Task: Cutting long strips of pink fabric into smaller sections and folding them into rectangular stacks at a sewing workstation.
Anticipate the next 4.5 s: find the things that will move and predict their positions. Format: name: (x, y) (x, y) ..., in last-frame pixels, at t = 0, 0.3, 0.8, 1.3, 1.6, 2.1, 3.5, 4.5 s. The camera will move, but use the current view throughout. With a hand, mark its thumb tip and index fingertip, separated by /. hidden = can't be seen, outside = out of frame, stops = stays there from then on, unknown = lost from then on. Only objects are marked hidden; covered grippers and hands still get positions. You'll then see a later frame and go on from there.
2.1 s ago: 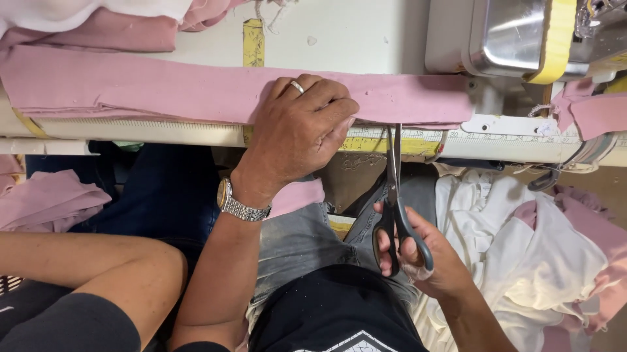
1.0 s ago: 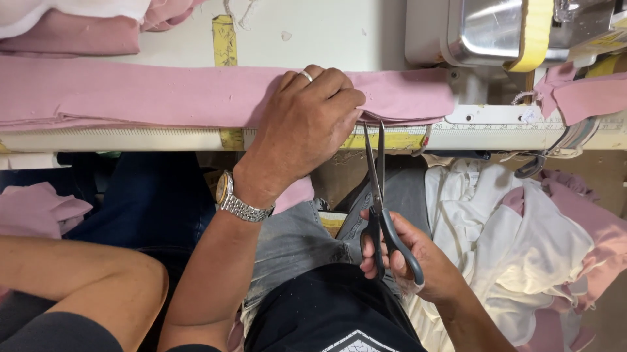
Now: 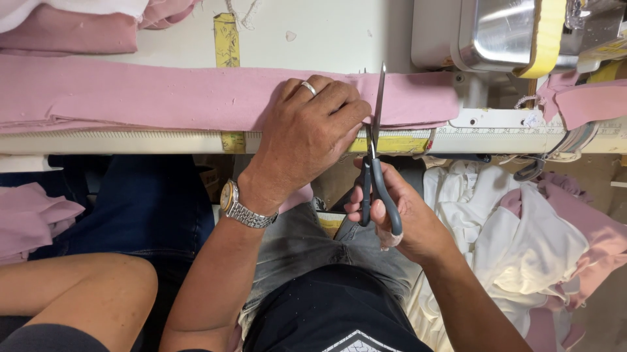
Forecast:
black-handled scissors: (373, 161) (374, 165) (373, 146) (377, 135) (378, 129) (416, 167) (366, 157) (358, 149)
long layered pink fabric strip: (220, 98) (223, 97) (203, 97) (205, 100) (204, 100) (169, 98) (188, 100) (211, 101)
left hand: (351, 104)/(354, 116) (349, 100)/(355, 117) (352, 117)/(362, 116) (360, 120)/(367, 117) (359, 120)/(365, 117) (286, 69)/(280, 41) (355, 94)/(347, 92) (352, 102)/(345, 100)
right hand: (375, 207)/(355, 164) (358, 198)/(353, 185) (368, 182)/(353, 168) (374, 167)/(360, 172) (384, 156)/(360, 168) (398, 233)/(380, 180) (359, 201)/(343, 173) (353, 186)/(346, 164)

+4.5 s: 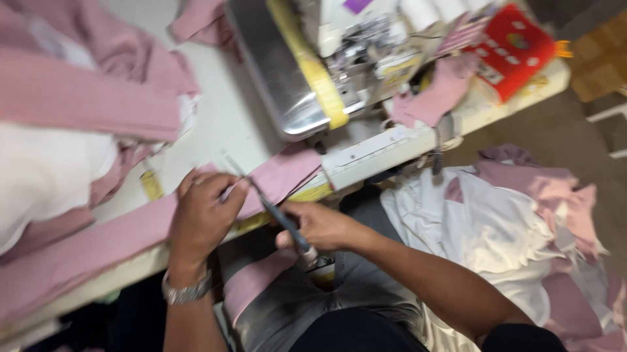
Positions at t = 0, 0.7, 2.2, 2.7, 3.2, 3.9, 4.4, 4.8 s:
black-handled scissors: (274, 212) (339, 252) (444, 201) (440, 211) (435, 225) (325, 133) (333, 134) (333, 134)
long layered pink fabric strip: (142, 230) (134, 216) (124, 244) hidden hidden hidden hidden hidden
pink fabric strip with pointed end: (257, 279) (257, 279) (257, 279) (257, 279) (257, 279) (257, 279) (259, 287) (275, 275)
left hand: (246, 185)/(246, 184) (131, 218)/(121, 203) (41, 290)/outside unknown
right hand: (275, 242)/(276, 225) (364, 286)/(329, 271) (452, 194)/(429, 201) unknown

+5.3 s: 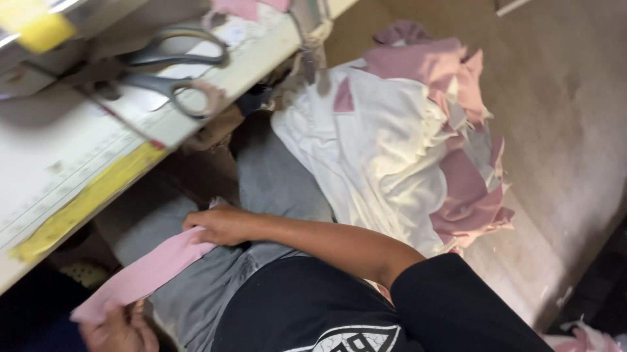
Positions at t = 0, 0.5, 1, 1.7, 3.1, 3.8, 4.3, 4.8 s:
pink fabric strip with pointed end: (149, 274) (158, 273) (105, 282) (57, 308) (82, 282) (52, 289) hidden hidden
left hand: (117, 298)/(108, 297) (156, 270)/(140, 263) (133, 274)/(89, 240) (88, 254)/(78, 246) (118, 250)/(102, 235) (121, 264)/(62, 234) unknown
right hand: (193, 240)/(187, 231) (192, 267)/(164, 242) (188, 227)/(177, 214) (155, 261)/(153, 265) (170, 230)/(164, 224) (171, 219)/(152, 173) (108, 229)/(105, 228) (162, 239)/(150, 232)

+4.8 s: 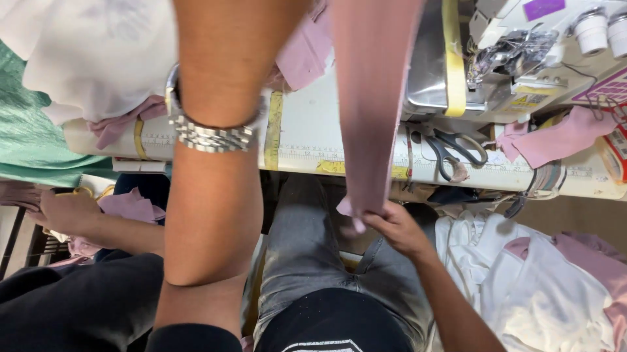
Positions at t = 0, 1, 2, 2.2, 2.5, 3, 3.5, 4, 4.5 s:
black-handled scissors: (441, 144) (441, 144) (441, 144) (443, 150) (447, 151) (425, 252) (429, 233) (386, 186) (387, 198)
pink fabric strip with pointed end: (370, 98) (264, 142) (266, 133) (279, 131) (278, 129) (269, 132) stops
left hand: outside (176, 133)/(158, 118) (182, 127)/(181, 122) (187, 121)/(189, 112) (240, 125)/(244, 118) (246, 130)/(251, 126) (244, 131)/(249, 128) (211, 131)/(215, 125) (209, 136)/(209, 127)
right hand: (364, 216)/(355, 208) (367, 166)/(361, 144) (358, 169)/(356, 145) (445, 159)/(445, 146) (457, 162)/(450, 133) (431, 276)/(423, 256) (425, 262)/(414, 242) (380, 204)/(370, 191) (376, 226)/(368, 204)

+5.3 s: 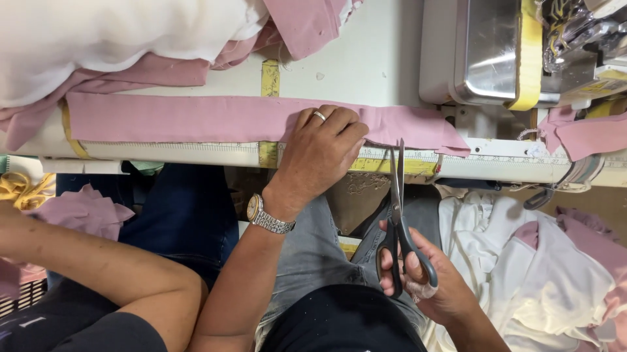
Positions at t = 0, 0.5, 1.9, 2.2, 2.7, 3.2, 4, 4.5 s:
black-handled scissors: (398, 217) (396, 209) (383, 172) (383, 178) (387, 189) (385, 178) (388, 169) (409, 217)
pink fabric strip with pointed end: (260, 119) (261, 120) (257, 117) (256, 117) (258, 119) (260, 118) (288, 121) (280, 121)
left hand: (357, 135)/(357, 134) (371, 145)/(375, 129) (375, 139)/(376, 135) (376, 139)/(371, 137) (378, 119)/(369, 119) (374, 123)/(365, 130) (366, 138)/(359, 140) (370, 127)/(371, 124)
right hand: (409, 260)/(380, 228) (411, 255)/(378, 221) (380, 207)/(366, 179) (378, 211)/(366, 192) (388, 227)/(366, 199) (383, 219)/(363, 188) (371, 208)/(362, 183) (407, 244)/(408, 205)

